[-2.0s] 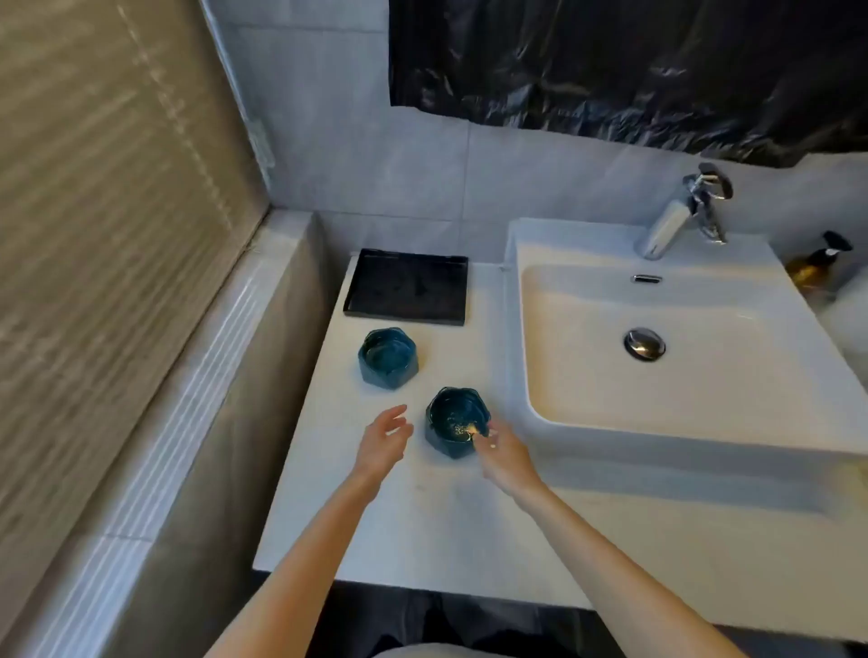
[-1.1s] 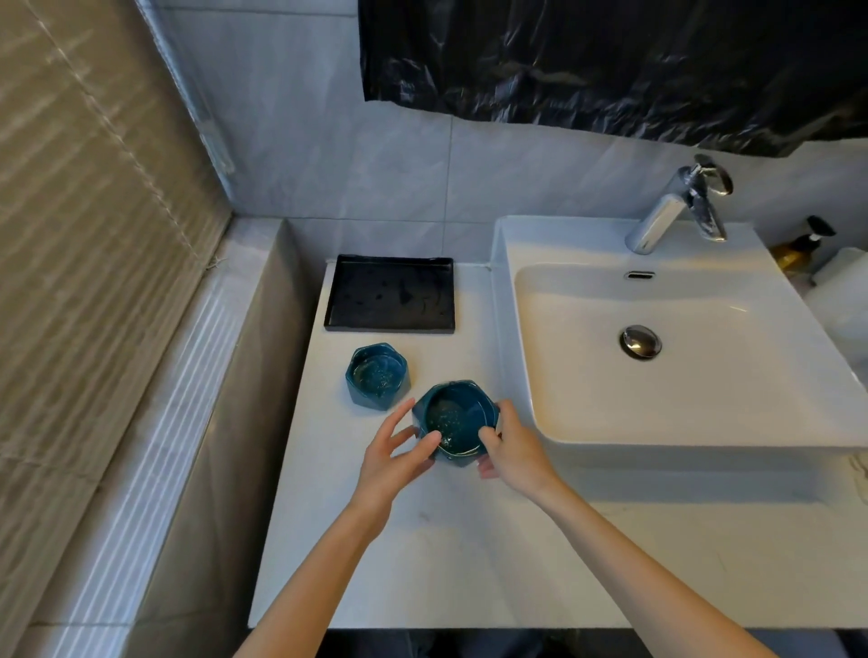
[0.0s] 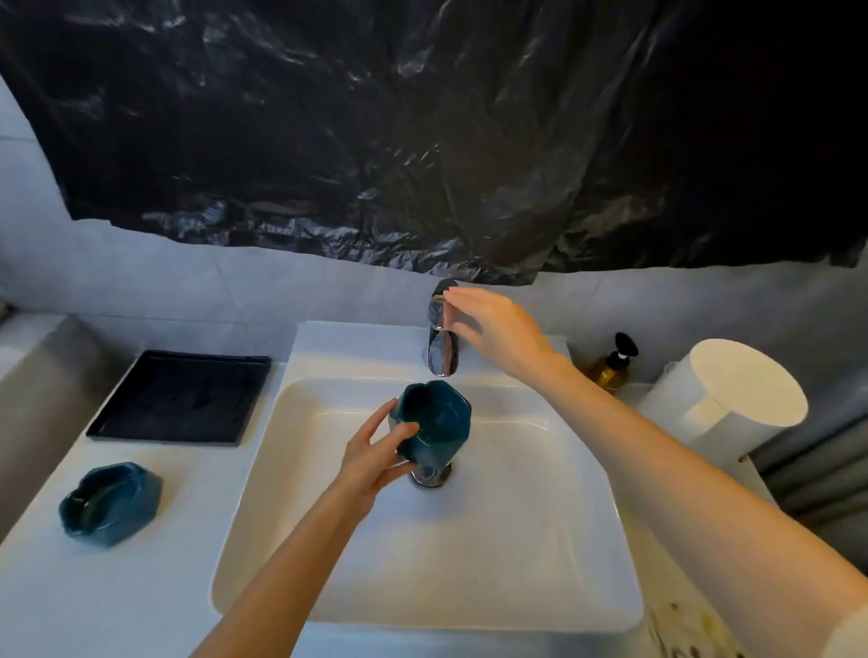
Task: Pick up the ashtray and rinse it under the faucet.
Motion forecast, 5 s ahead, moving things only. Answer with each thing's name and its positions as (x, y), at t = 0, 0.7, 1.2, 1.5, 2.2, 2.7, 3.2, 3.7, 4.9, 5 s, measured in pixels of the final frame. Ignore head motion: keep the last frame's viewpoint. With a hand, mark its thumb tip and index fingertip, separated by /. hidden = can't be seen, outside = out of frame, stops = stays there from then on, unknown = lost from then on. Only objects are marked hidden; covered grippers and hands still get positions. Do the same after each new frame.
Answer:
teal faceted ceramic ashtray: (431, 422) (442, 408) (432, 406) (425, 399) (420, 414) (420, 418) (444, 412) (453, 412) (422, 412) (418, 414)
left hand: (418, 427)/(402, 401) (426, 410)/(410, 386) (416, 411)/(399, 378) (409, 411)/(400, 368) (405, 411)/(397, 381) (404, 410)/(401, 386) (423, 406)/(429, 406) (436, 419)/(441, 412) (408, 394)/(410, 372) (406, 394)/(406, 370)
right hand: (451, 327)/(445, 288) (441, 321)/(429, 286) (462, 333)/(468, 291) (450, 450)/(421, 423) (421, 453)/(412, 443) (410, 453)/(411, 427) (462, 418)/(451, 396) (467, 400)/(462, 399) (431, 440)/(413, 400) (423, 451)/(400, 416)

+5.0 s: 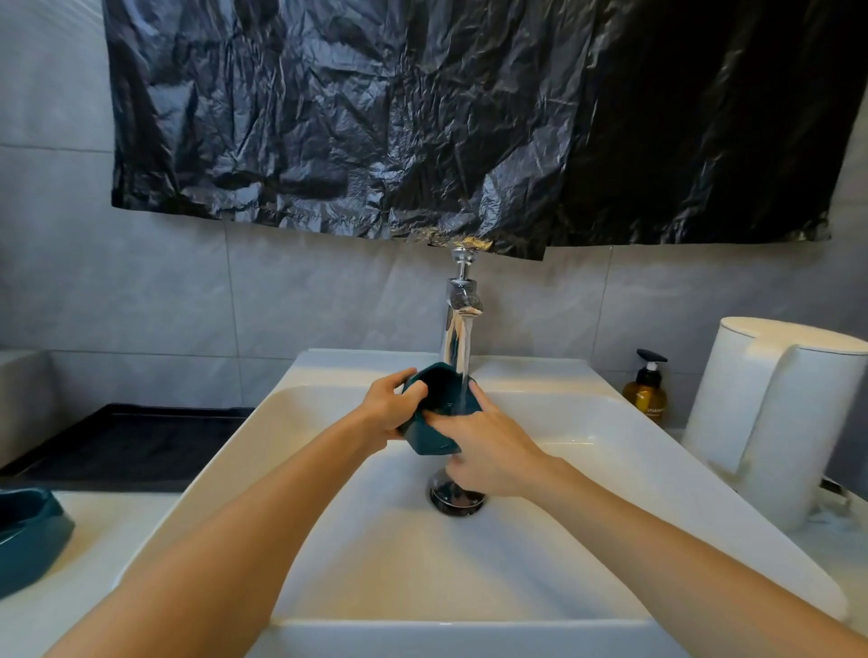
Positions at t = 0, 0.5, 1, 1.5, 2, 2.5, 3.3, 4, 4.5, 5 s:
teal faceted ceramic ashtray: (438, 408) (443, 404) (449, 391) (440, 410) (436, 406) (441, 411) (438, 402) (427, 417) (438, 422) (445, 412)
left hand: (423, 384)/(421, 369) (429, 378)/(426, 352) (445, 373)/(428, 360) (432, 383)/(425, 393) (433, 380)/(422, 388) (433, 386)/(425, 392) (427, 377)/(421, 389) (428, 386)/(413, 394) (434, 398)/(424, 403) (437, 388)/(429, 396)
right hand: (449, 449)/(418, 406) (465, 447)/(432, 443) (448, 441)/(448, 431) (452, 450)/(433, 446) (463, 448)/(453, 440) (452, 445)/(456, 430) (448, 433)/(449, 424) (456, 448)/(449, 439) (455, 463)/(425, 416) (455, 452)/(442, 431)

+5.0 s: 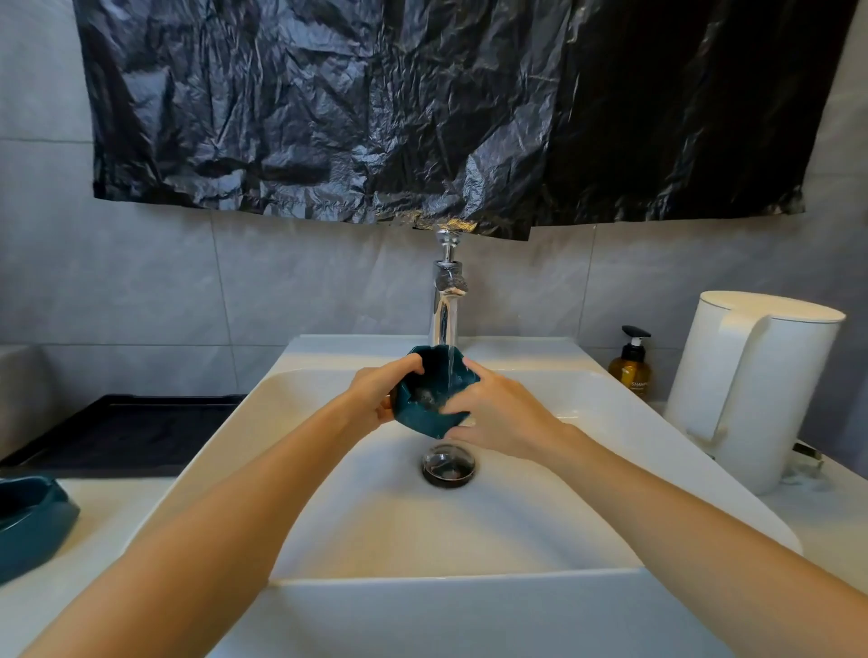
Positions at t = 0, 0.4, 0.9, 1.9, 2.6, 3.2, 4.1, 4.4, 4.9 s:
teal faceted ceramic ashtray: (434, 391) (427, 373) (427, 353) (420, 379) (422, 397) (430, 400) (471, 383) (470, 394) (464, 366)
left hand: (426, 368)/(418, 376) (414, 353)/(404, 362) (421, 343)/(425, 353) (409, 374)/(410, 370) (399, 389)/(413, 389) (409, 379)/(421, 384) (441, 355)/(452, 342) (449, 355)/(453, 356) (447, 389)/(451, 366)
right hand: (444, 428)/(430, 409) (422, 406)/(424, 407) (423, 359)/(425, 373) (447, 355)/(438, 345) (443, 362)/(419, 358) (441, 359)/(424, 376) (492, 362)/(473, 347) (485, 364)/(470, 350) (496, 359)/(489, 335)

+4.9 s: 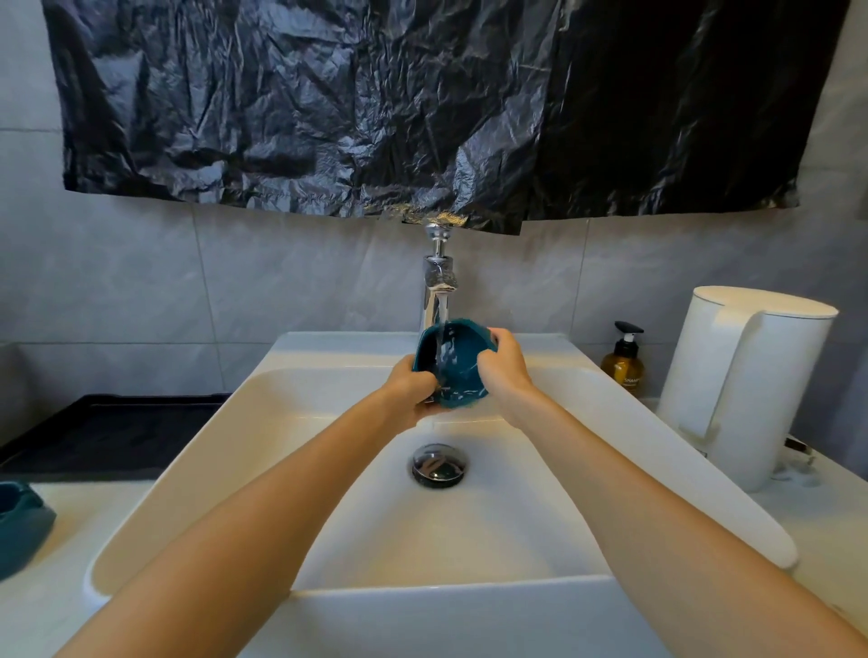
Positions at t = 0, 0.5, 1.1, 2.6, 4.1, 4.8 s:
teal faceted ceramic ashtray: (454, 364) (442, 367) (449, 369) (464, 359) (472, 363) (460, 351)
left hand: (437, 387)/(441, 363) (403, 352)/(423, 335) (426, 352)/(444, 331) (428, 316)/(451, 332) (424, 318)/(456, 332) (450, 317)/(437, 319)
right hand: (488, 356)/(480, 332) (472, 354)/(450, 361) (454, 370)/(433, 374) (467, 343)/(450, 340) (464, 336)/(452, 354) (466, 322)/(455, 338)

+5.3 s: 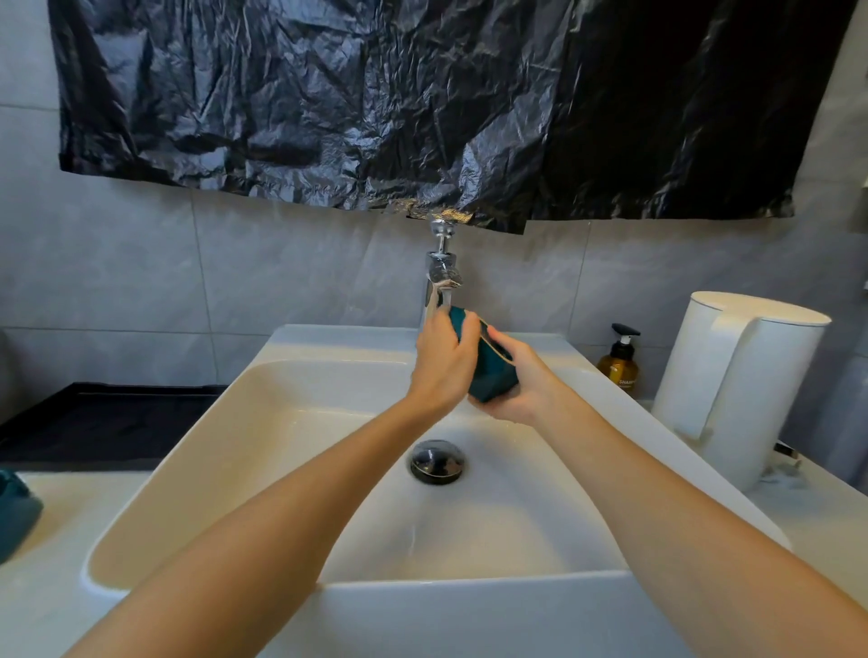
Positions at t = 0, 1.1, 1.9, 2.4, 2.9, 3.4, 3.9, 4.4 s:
teal faceted ceramic ashtray: (483, 355) (462, 346) (474, 362) (461, 347) (454, 359) (441, 354) (423, 361) (433, 370)
left hand: (469, 311)/(474, 318) (459, 315)/(435, 313) (463, 325)/(464, 326) (451, 315)/(439, 306) (417, 310)/(456, 332) (426, 315)/(444, 330) (414, 320)/(427, 338) (428, 328)/(443, 338)
right hand: (477, 330)/(463, 348) (475, 321)/(463, 337) (472, 324)/(457, 341) (463, 318)/(453, 333) (458, 325)/(445, 339) (465, 333)/(454, 335) (442, 342)/(428, 330) (446, 326)/(429, 317)

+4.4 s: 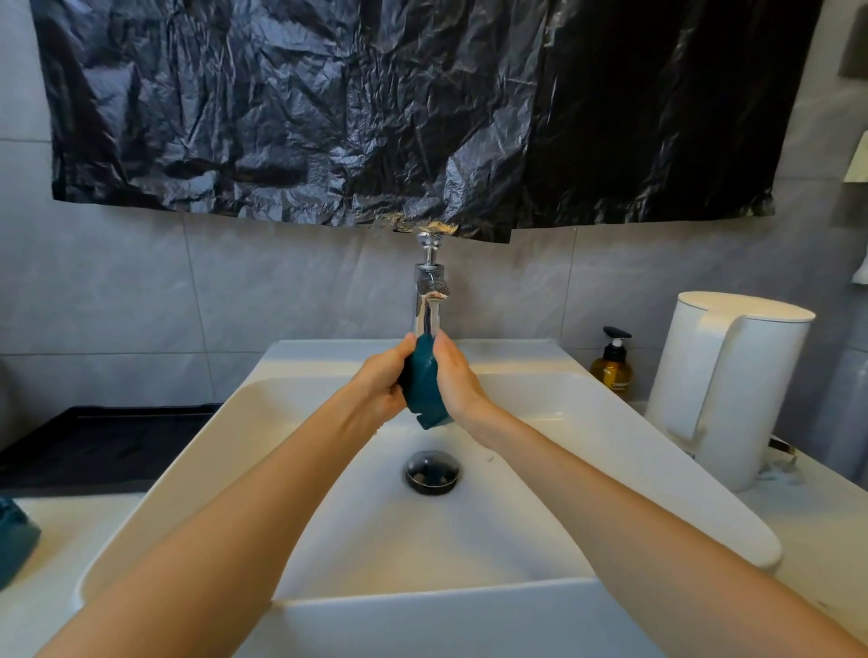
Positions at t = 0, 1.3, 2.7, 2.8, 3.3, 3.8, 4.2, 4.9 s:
teal faceted ceramic ashtray: (425, 381) (423, 372) (488, 391) (494, 389) (484, 384) (429, 395) (289, 388) outside
left hand: (417, 339)/(432, 349) (418, 325)/(426, 346) (451, 358)/(461, 402) (461, 358)/(468, 401) (461, 408)/(462, 381) (394, 352)/(405, 393) (266, 361)/(273, 387) outside
right hand: (435, 337)/(419, 329) (461, 263)/(445, 226) (484, 351)/(479, 375) (489, 350)/(484, 373) (484, 350)/(476, 357) (431, 448)/(437, 400) (314, 464)/(321, 404) outside

